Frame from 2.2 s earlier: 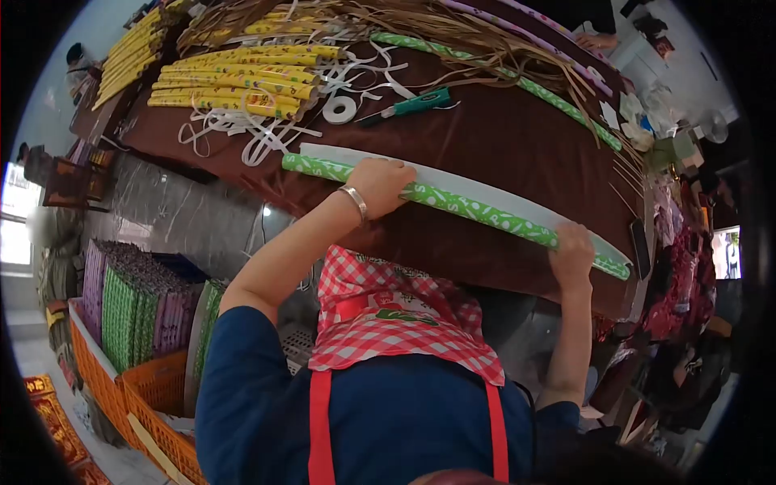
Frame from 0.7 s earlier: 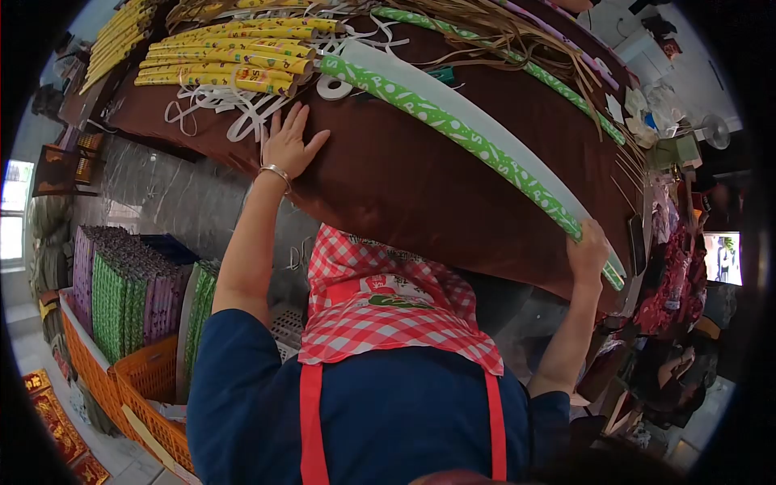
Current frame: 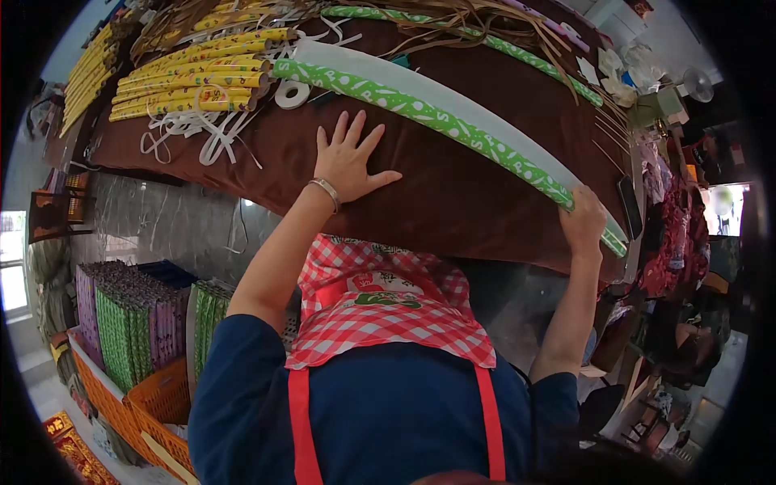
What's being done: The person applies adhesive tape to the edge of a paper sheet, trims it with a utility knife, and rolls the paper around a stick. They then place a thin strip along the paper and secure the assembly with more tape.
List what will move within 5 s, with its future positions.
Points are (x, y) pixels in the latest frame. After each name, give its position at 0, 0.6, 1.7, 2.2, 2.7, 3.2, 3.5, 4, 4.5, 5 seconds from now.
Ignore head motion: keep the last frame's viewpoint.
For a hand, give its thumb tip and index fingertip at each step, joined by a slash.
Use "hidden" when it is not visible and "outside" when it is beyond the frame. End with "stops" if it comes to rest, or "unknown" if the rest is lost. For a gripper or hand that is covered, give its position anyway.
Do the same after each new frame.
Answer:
green patterned paper roll: (458, 125) (448, 167) (476, 173) (464, 163) (457, 159) (456, 165) (469, 155) (469, 171) (454, 188) (467, 197)
left hand: (396, 175)/(380, 125) (287, 184)/(257, 150) (355, 158)/(357, 139) (349, 131)/(350, 125) (358, 143)/(360, 130) (379, 158)/(369, 133) (384, 146)/(371, 125) (378, 165)/(369, 140) (372, 188)/(365, 162) (364, 193)/(359, 168)
right hand: (564, 202)/(571, 191) (546, 202)/(548, 191) (529, 193)/(540, 190) (532, 199)/(540, 190) (541, 196)/(548, 188) (530, 200)/(543, 190) (523, 187)/(547, 176) (514, 203)/(536, 191) (514, 219)/(538, 203) (521, 220)/(539, 212)

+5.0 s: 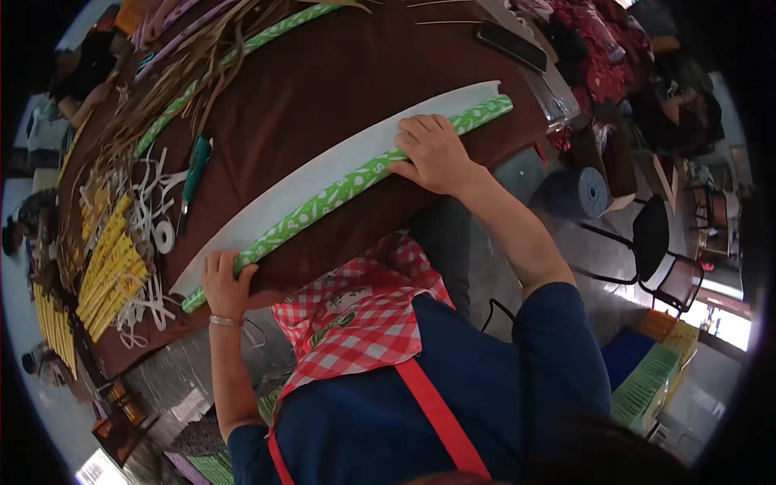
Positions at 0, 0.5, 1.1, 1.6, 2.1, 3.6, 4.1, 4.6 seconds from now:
green patterned paper roll: (325, 198) (348, 180) (392, 165) (403, 153) (404, 156) (383, 163) (309, 201) (257, 242)
white tape backing strip: hidden hidden hidden hidden hidden (424, 96) (279, 169) (275, 166)
left hand: (256, 266)/(236, 253) (233, 270)/(218, 262) (459, 102)/(464, 96) (474, 93)/(469, 89) (475, 91)/(468, 88) (428, 78)/(420, 78) (207, 203)/(205, 207) (165, 305)/(161, 304)
right hand: (392, 169)/(404, 144) (430, 145)/(439, 125) (426, 143)/(438, 126) (429, 144)/(443, 128) (427, 145)/(438, 122) (428, 145)/(442, 127) (435, 133)/(442, 119) (438, 130)/(443, 118)

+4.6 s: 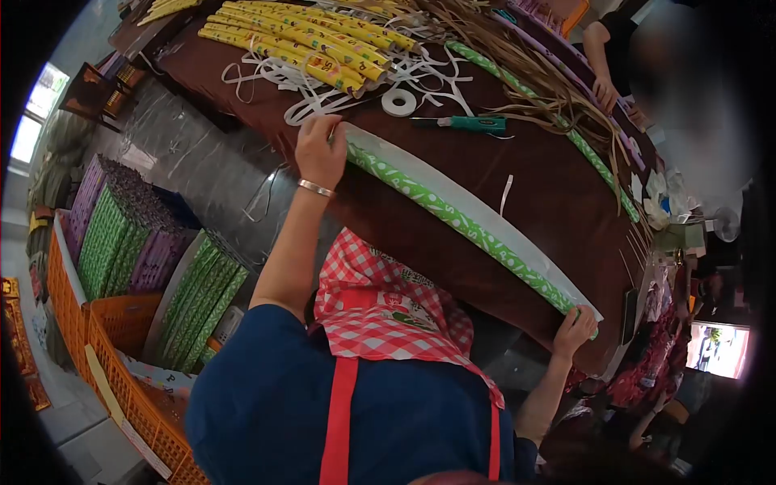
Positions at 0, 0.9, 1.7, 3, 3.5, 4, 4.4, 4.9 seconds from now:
green patterned paper roll: (461, 218) (495, 249) (517, 253) (505, 244) (509, 244) (517, 248) stops
left hand: (343, 126)/(340, 120) (481, 215)/(488, 206) (552, 286)/(554, 284) (553, 285)/(554, 283) (554, 285)/(555, 283) (553, 285)/(554, 283) (548, 290)/(555, 282) (537, 272)/(543, 258)
right hand: (573, 309)/(579, 307) (569, 307)/(578, 308) (592, 319)/(601, 325) (591, 321)/(597, 323) (591, 324)/(595, 319) (612, 335)/(612, 330) (556, 309)/(569, 295) (576, 292)/(578, 289)

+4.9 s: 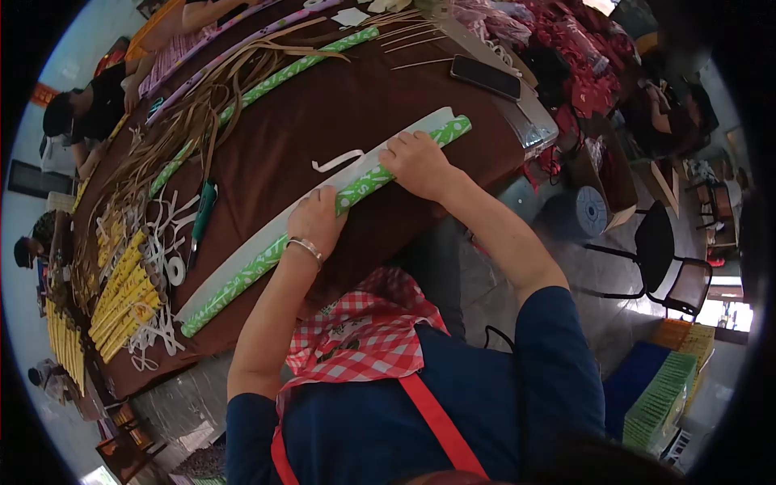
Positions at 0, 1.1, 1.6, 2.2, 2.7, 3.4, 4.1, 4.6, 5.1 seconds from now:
green patterned paper roll: (297, 234) (303, 234) (293, 232) (317, 213) (320, 219) (301, 228) (320, 198) (324, 191) (323, 202)
left hand: (343, 209)/(329, 200) (247, 289)/(233, 280) (229, 284)/(215, 279) (196, 298)/(190, 298) (217, 304)/(199, 298) (222, 303)/(202, 301) (201, 298)/(185, 296) (205, 302)/(189, 300) (198, 299)/(187, 299)
right hand: (391, 163)/(388, 158) (432, 153)/(427, 148) (437, 154)/(428, 146) (434, 150)/(429, 144) (420, 164)/(421, 155) (407, 160)/(415, 148) (402, 168)/(402, 142) (405, 155)/(408, 143) (410, 164)/(410, 149)

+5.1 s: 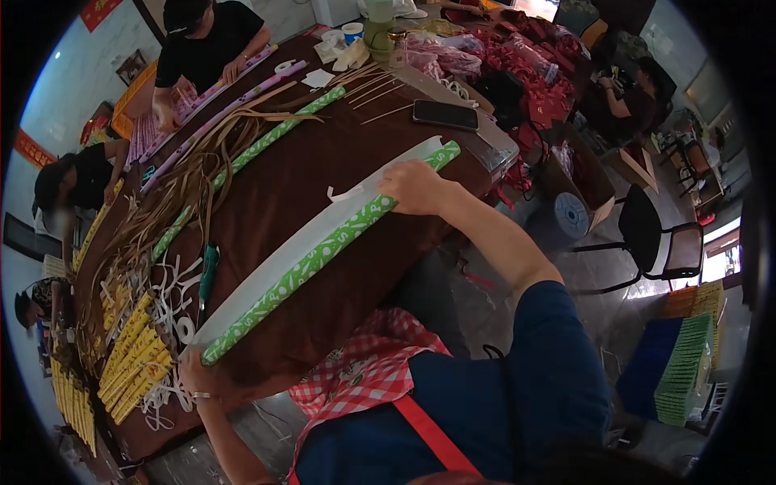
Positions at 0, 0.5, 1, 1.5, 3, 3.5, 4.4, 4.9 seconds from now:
green patterned paper roll: (318, 252) (307, 264) (290, 276) (287, 285) (330, 269) (347, 251) (335, 262) (330, 268)
left hand: (211, 354)/(200, 355) (208, 356)/(198, 355) (225, 350)/(206, 345) (229, 351)/(210, 346) (294, 322)/(280, 304) (289, 320)/(279, 308) (298, 144)/(297, 144) (209, 187)/(205, 189)
right hand: (390, 207)/(387, 193) (391, 207)/(389, 194) (388, 204)/(385, 193) (378, 222)/(382, 199) (379, 210)/(386, 207) stops

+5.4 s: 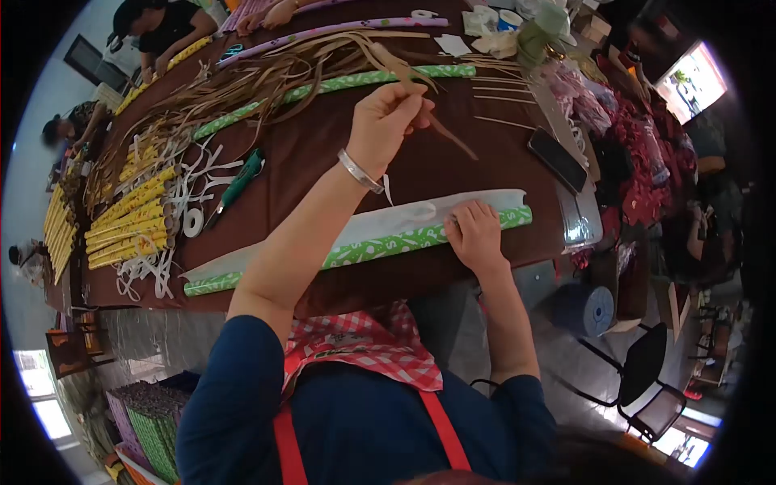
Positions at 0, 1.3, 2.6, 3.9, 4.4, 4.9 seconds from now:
green patterned paper roll: (364, 247) (382, 246) (367, 245) (362, 237) (353, 239) (360, 237)
thin brown strip: (394, 67) (401, 169) (391, 195) (398, 202) (377, 208) (211, 255)
left hand: (417, 97)/(424, 91) (402, 226)/(395, 226) (324, 259)/(333, 246) (370, 277)/(366, 269) (270, 241)/(273, 235) (65, 252)/(61, 237)
right hand: (445, 220)/(455, 216) (447, 218)/(458, 187) (455, 213)/(450, 201) (455, 193)/(451, 183) stops

